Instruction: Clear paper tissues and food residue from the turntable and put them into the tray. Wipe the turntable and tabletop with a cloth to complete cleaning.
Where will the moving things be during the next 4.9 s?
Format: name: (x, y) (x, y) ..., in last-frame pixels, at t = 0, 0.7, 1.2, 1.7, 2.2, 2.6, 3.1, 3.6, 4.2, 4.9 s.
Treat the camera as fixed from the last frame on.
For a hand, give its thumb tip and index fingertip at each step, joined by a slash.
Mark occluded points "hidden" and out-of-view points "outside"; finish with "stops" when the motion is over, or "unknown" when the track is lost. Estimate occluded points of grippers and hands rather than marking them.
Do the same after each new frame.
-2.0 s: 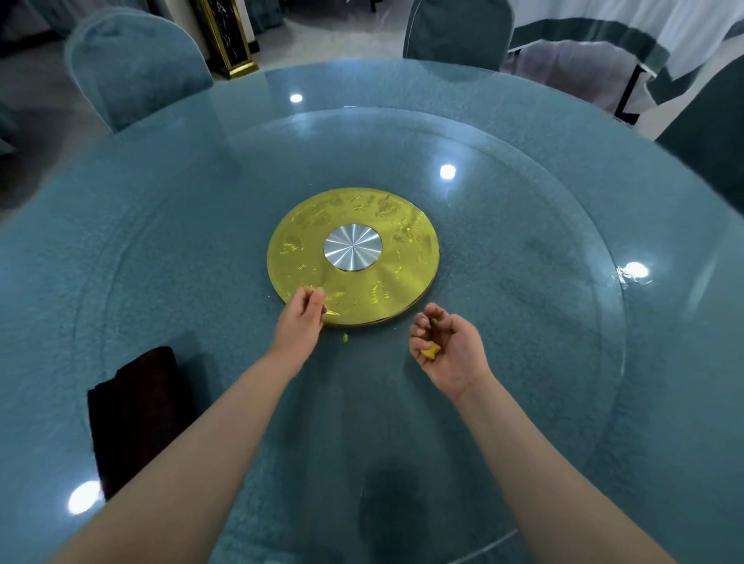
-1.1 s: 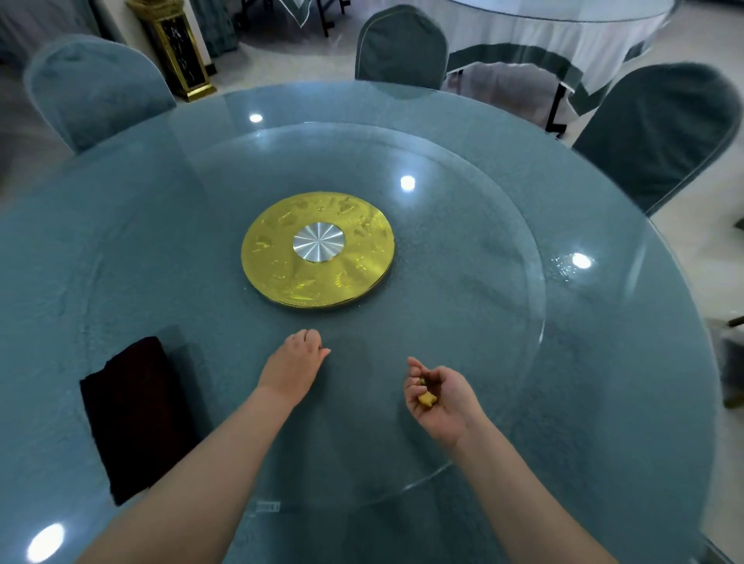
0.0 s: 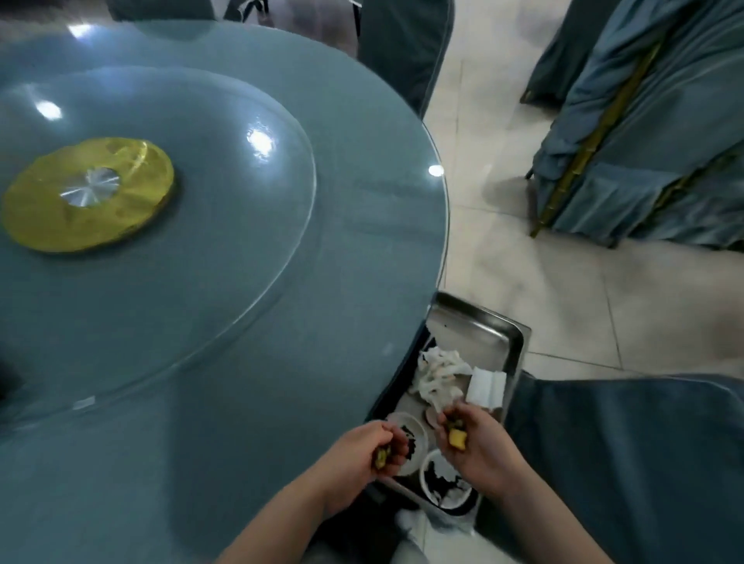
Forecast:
yellow food scraps: (457, 437) (413, 458) (403, 442) (403, 442) (403, 442) hidden hidden hidden hidden hidden
green and yellow food scraps: (381, 457) (396, 457) (396, 436) (384, 430) (384, 430) hidden hidden hidden hidden hidden
left hand: (386, 438)/(405, 441) (395, 437)/(407, 439) (406, 440)/(407, 431) (421, 440)/(408, 417) (366, 392)/(363, 366) (145, 376)/(140, 353) outside outside outside outside
right hand: (449, 406)/(446, 413) (428, 436)/(422, 441) (429, 438)/(424, 433) (431, 437)/(437, 414) (397, 375)/(400, 352) (269, 331)/(277, 308) (187, 305)/(181, 276) (187, 290)/(198, 260) (208, 272)/(206, 257) (214, 267)/(209, 253)

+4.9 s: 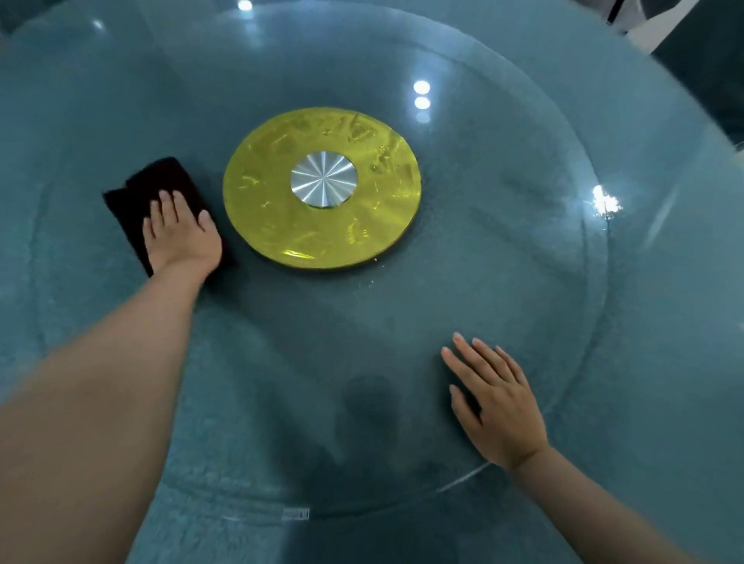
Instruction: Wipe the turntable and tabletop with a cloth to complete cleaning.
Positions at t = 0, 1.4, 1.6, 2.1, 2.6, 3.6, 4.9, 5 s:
dark red folded cloth: (163, 221) (161, 352) (396, 408) (235, 420) (220, 437) (446, 387) (414, 251) (438, 257)
left hand: (198, 213)/(167, 196) (206, 352)/(175, 327) (432, 426)/(419, 374) (272, 422)/(239, 385) (254, 439)/(225, 404) (484, 402)/(456, 350) (444, 257)/(424, 220) (471, 270)/(456, 235)
right hand: (455, 383)/(447, 349) (453, 390)/(442, 354) (445, 397)/(436, 361) (487, 396)/(495, 353) (529, 378)/(530, 340) stops

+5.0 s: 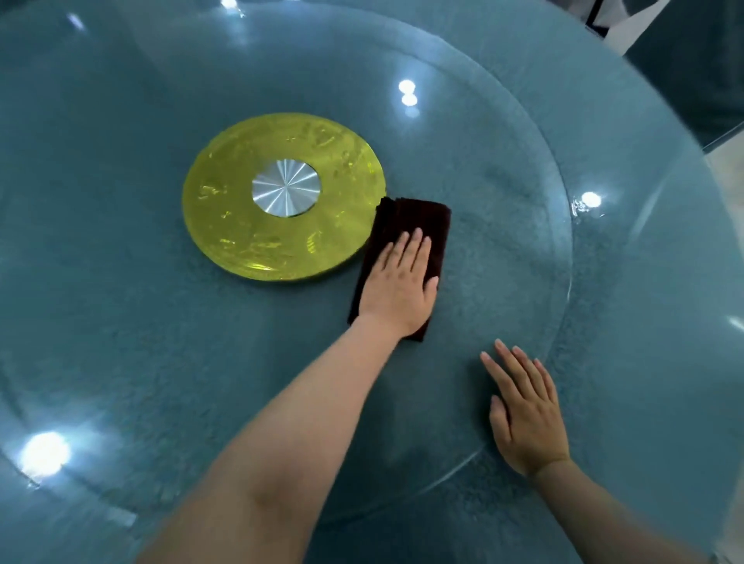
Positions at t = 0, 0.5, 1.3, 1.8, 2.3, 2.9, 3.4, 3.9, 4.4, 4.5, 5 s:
dark red folded cloth: (401, 267) (268, 199) (325, 230) (139, 225) (361, 210) (414, 301) (86, 388) (190, 426) (388, 455) (326, 452) (370, 473)
left hand: (433, 281)/(420, 245) (300, 199)/(264, 172) (355, 238)/(330, 204) (178, 220)/(141, 204) (385, 217)/(372, 184) (439, 317)/(425, 275) (131, 383)/(98, 360) (220, 429)/(197, 393) (428, 480)/(415, 422) (353, 468)/(338, 415) (403, 491)/(381, 433)
right hand: (495, 395)/(487, 351) (495, 396)/(487, 353) (469, 368)/(470, 327) (469, 405)/(450, 365) (467, 408)/(451, 365) (457, 420)/(442, 377) (442, 438)/(433, 394) (482, 430)/(486, 375) (469, 468)/(451, 419) (478, 454)/(466, 408) (453, 478)/(430, 440)

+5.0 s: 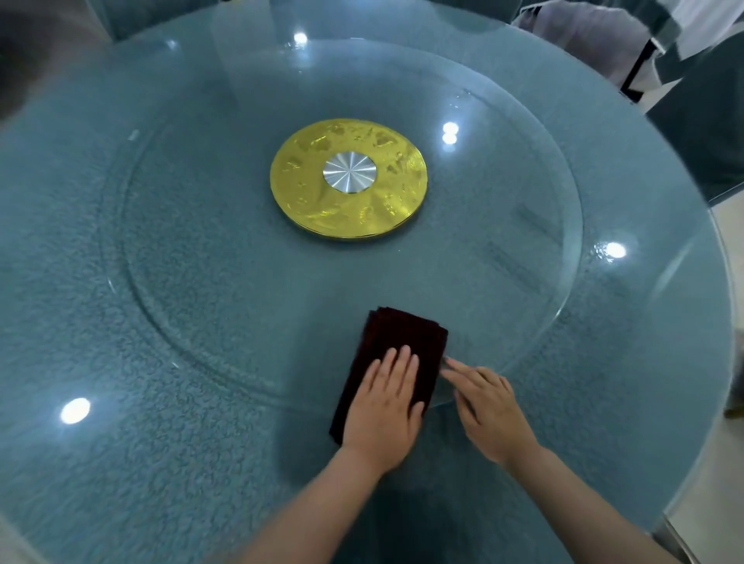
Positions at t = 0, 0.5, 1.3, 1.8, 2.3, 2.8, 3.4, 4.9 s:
dark red folded cloth: (389, 381) (179, 323) (360, 271) (241, 208) (306, 181) (443, 221) (406, 248) (291, 267)
left hand: (413, 398)/(402, 354) (219, 316)/(188, 305) (386, 284)/(368, 250) (271, 207)/(244, 189) (326, 184)/(311, 163) (466, 237)/(465, 210) (429, 261)/(422, 228) (320, 275)/(301, 250)
right hand: (454, 392)/(439, 367) (452, 373)/(463, 342) (449, 369)/(451, 338) (448, 369)/(451, 336) (447, 363)/(450, 335) (445, 371)/(449, 340) (401, 392)/(414, 358) (453, 366)/(455, 330)

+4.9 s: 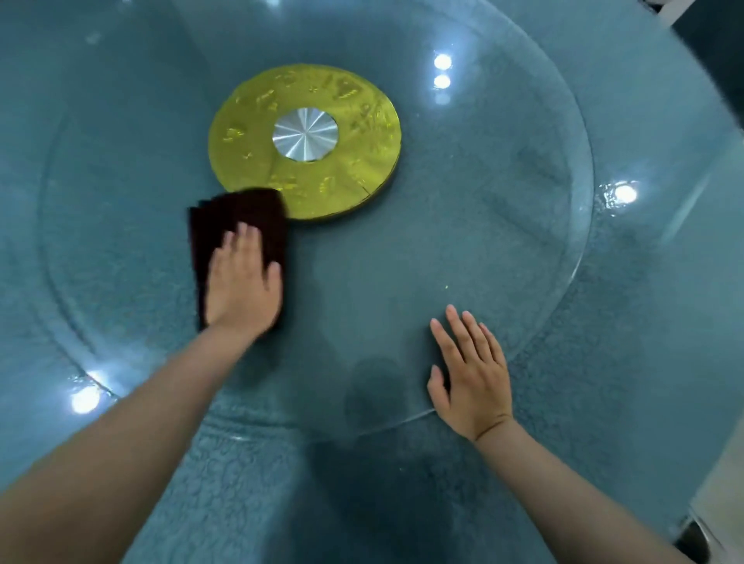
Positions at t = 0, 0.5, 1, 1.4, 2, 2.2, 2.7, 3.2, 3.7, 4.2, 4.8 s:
dark red folded cloth: (238, 261) (144, 326) (330, 385) (192, 380) (120, 350) (116, 288) (190, 336) (363, 380) (252, 325) (158, 256) (249, 219)
left hand: (274, 267)/(250, 237) (179, 322)/(157, 297) (354, 403)/(347, 356) (231, 381)/(206, 347) (159, 347)/(134, 325) (159, 280)/(123, 260) (221, 340)/(201, 308) (401, 403)/(389, 352) (298, 330)/(273, 295) (193, 254)/(166, 233) (276, 229)/(259, 199)
right hand: (438, 365)/(440, 321) (435, 366)/(437, 324) (445, 370)/(431, 332) (419, 399)/(430, 354) (413, 383)/(410, 358) (404, 387)/(401, 361) (406, 388)/(401, 361) (413, 382)/(412, 364) (450, 369)/(448, 332) stops

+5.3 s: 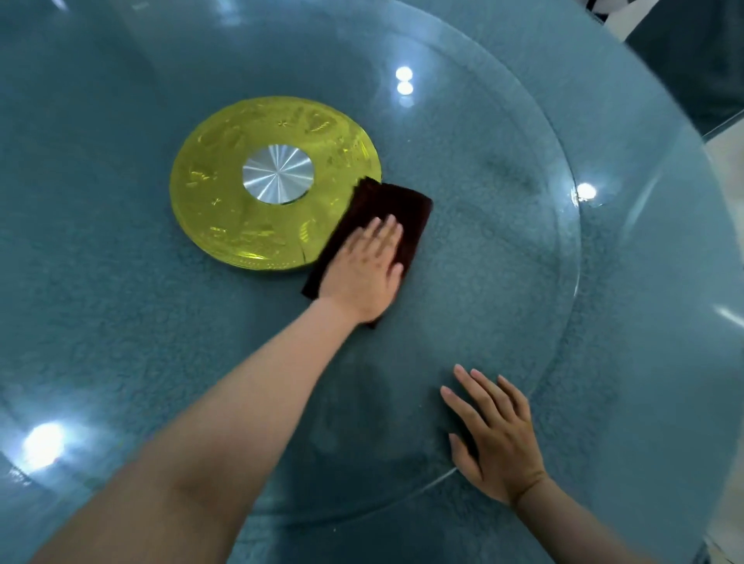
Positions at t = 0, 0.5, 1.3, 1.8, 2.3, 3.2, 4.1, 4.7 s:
dark red folded cloth: (367, 250) (304, 173) (305, 299) (123, 363) (384, 431) (294, 474) (371, 482) (287, 455)
left hand: (396, 265)/(389, 229) (337, 176)/(313, 145) (334, 306)/(314, 270) (162, 360)/(132, 332) (409, 449)/(399, 395) (331, 494)/(311, 436) (417, 523)/(413, 460) (335, 469)/(311, 416)
right hand: (454, 424)/(446, 383) (450, 431)/(443, 385) (415, 458)/(413, 411) (454, 458)/(461, 400) (444, 467)/(446, 410) (444, 475)/(454, 419) (437, 494)/(437, 445) (477, 428)/(479, 385)

